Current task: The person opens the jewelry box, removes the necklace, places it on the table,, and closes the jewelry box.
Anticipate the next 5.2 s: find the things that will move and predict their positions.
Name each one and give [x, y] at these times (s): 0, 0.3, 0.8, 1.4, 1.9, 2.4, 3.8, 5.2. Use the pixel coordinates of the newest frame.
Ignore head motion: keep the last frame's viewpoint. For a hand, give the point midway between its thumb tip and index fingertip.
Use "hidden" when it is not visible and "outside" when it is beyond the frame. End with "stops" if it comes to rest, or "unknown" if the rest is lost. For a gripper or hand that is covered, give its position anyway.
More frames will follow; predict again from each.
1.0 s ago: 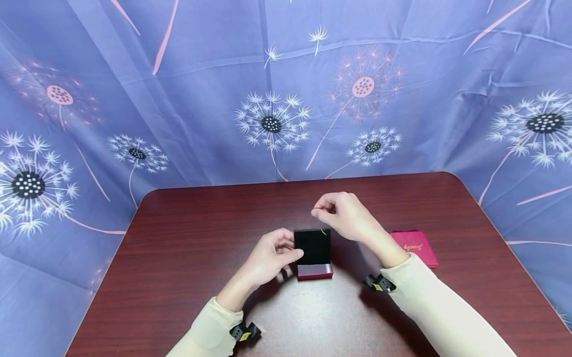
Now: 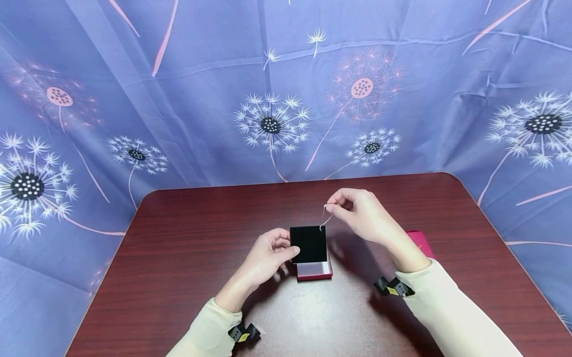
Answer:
thin silver necklace: [324, 219] [327, 218] [330, 218] [332, 223] [331, 225] [327, 221] [358, 185] [351, 198]
right hand: [331, 208] [335, 206] [337, 208] [334, 212] [331, 211] [334, 207] [365, 159] [360, 185]

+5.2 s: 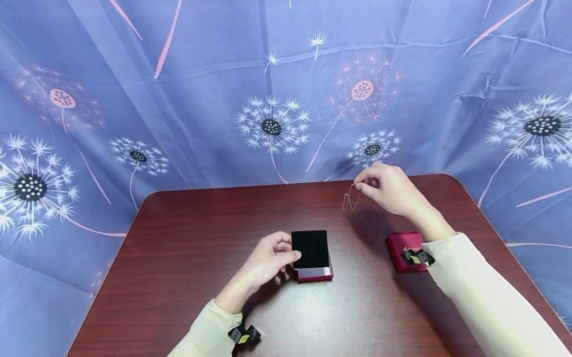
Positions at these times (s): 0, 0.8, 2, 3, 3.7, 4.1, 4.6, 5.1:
thin silver necklace: [351, 199] [349, 211] [351, 224] [353, 229] [354, 230] [351, 221] stops
right hand: [360, 186] [362, 209] [364, 246] [364, 261] [364, 259] [353, 248] [334, 242] [329, 246]

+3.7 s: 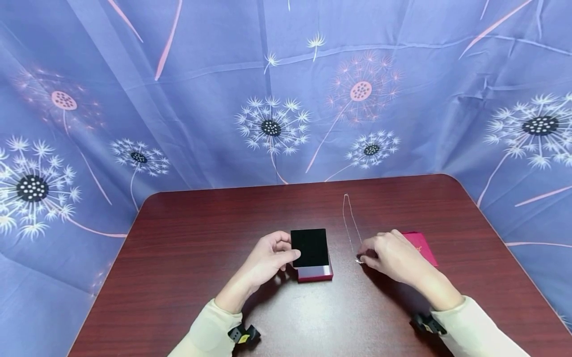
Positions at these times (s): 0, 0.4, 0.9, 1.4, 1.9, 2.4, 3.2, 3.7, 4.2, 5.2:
black foam insert: [309, 248] [310, 248] [312, 246] [313, 247] [318, 246] [321, 250] [321, 256] [316, 257] stops
left hand: [300, 250] [300, 250] [303, 250] [304, 251] [302, 246] [304, 257] [306, 263] stops
right hand: [364, 258] [353, 248] [333, 242] [329, 246] [333, 245] [336, 248] [335, 254] [330, 255] [328, 255] [325, 257]

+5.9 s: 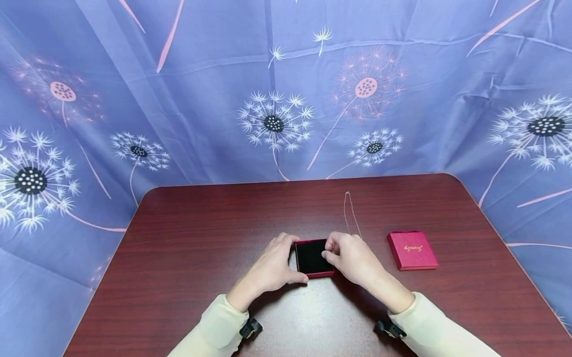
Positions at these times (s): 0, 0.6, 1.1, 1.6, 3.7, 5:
right hand: [329, 255] [327, 259] [326, 257] [326, 258] [417, 251] [418, 251]

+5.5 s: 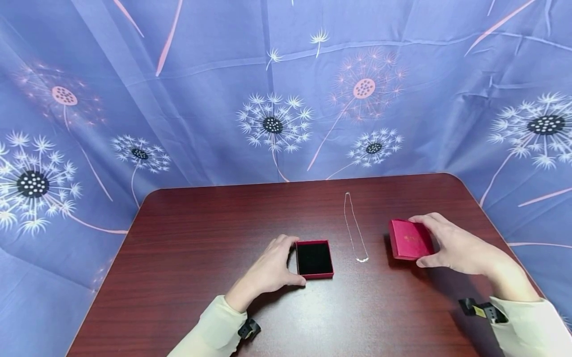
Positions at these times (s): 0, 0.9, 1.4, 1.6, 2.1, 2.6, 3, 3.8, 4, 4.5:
red jewelry box lid with gold lettering: [411, 240] [387, 234] [368, 234] [360, 235] [341, 241] [325, 247] [318, 251] [315, 254] stops
right hand: [415, 242] [391, 236] [372, 236] [365, 238] [345, 242] [329, 249] [323, 253] [320, 256] stops

